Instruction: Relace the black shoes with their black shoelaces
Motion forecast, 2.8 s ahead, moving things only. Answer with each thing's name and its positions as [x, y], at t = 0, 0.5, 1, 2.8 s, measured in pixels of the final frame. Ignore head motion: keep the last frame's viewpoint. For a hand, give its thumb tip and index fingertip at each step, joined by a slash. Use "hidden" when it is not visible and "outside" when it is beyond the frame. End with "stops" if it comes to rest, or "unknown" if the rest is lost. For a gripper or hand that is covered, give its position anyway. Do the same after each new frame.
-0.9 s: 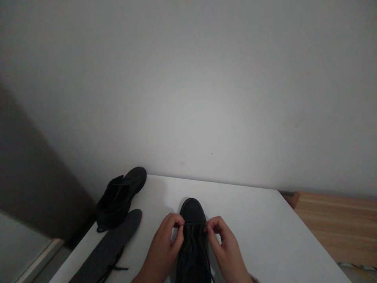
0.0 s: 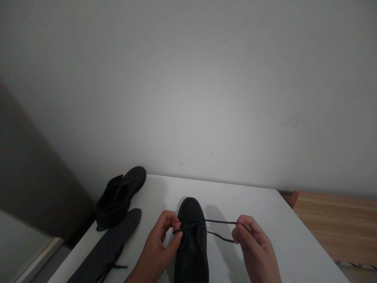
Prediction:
black shoelace: [207, 221] [207, 221] [207, 220] [212, 260]
left hand: [180, 231]/[177, 227] [181, 232]/[182, 232] [173, 237]/[177, 233] [180, 241]/[179, 249]
right hand: [240, 222]/[238, 223] [247, 223]/[245, 222] [249, 223]/[247, 222] [218, 255]/[210, 262]

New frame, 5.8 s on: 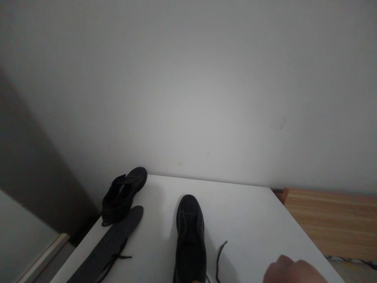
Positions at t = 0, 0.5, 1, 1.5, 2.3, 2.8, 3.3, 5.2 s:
black shoe: [190, 240] [190, 240] [190, 240] [191, 242] [196, 245] [196, 248] [195, 244] [190, 235]

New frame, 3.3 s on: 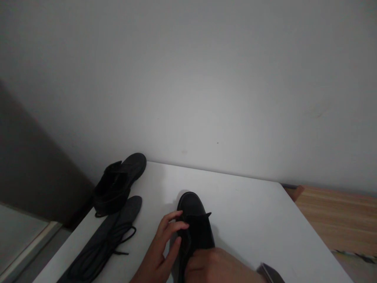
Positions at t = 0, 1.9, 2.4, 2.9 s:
black shoe: [196, 234] [192, 226] [196, 235] [198, 232]
right hand: outside [193, 250]/[182, 239] [203, 231]/[197, 229] [201, 217]/[198, 227]

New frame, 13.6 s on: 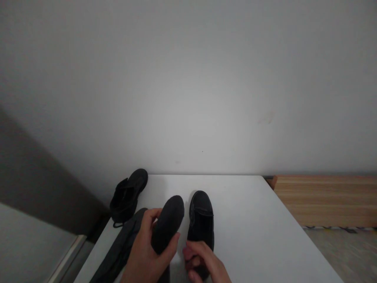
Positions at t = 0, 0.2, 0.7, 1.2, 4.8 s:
black shoe: [201, 230] [201, 230] [201, 230] [200, 236] [203, 210]
dark gray insole: [164, 232] [181, 229] [194, 232] [226, 239] hidden
left hand: [173, 231]/[165, 218] [189, 217]/[180, 210] [194, 221]/[196, 215] [203, 224]/[205, 208] [201, 200]/[201, 207]
right hand: [187, 277]/[187, 240] [184, 274]/[193, 220] [208, 255]/[195, 241] [219, 243]/[219, 237] unknown

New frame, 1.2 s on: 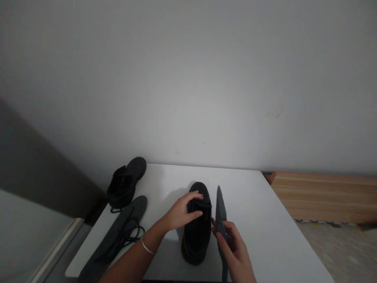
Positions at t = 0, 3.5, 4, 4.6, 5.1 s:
black shoe: [197, 225] [201, 200] [201, 199] [199, 210] [196, 216]
left hand: [201, 214]/[204, 199] [200, 191]/[199, 197] [201, 191]/[200, 197] [193, 222]/[193, 198] [185, 218]/[197, 209]

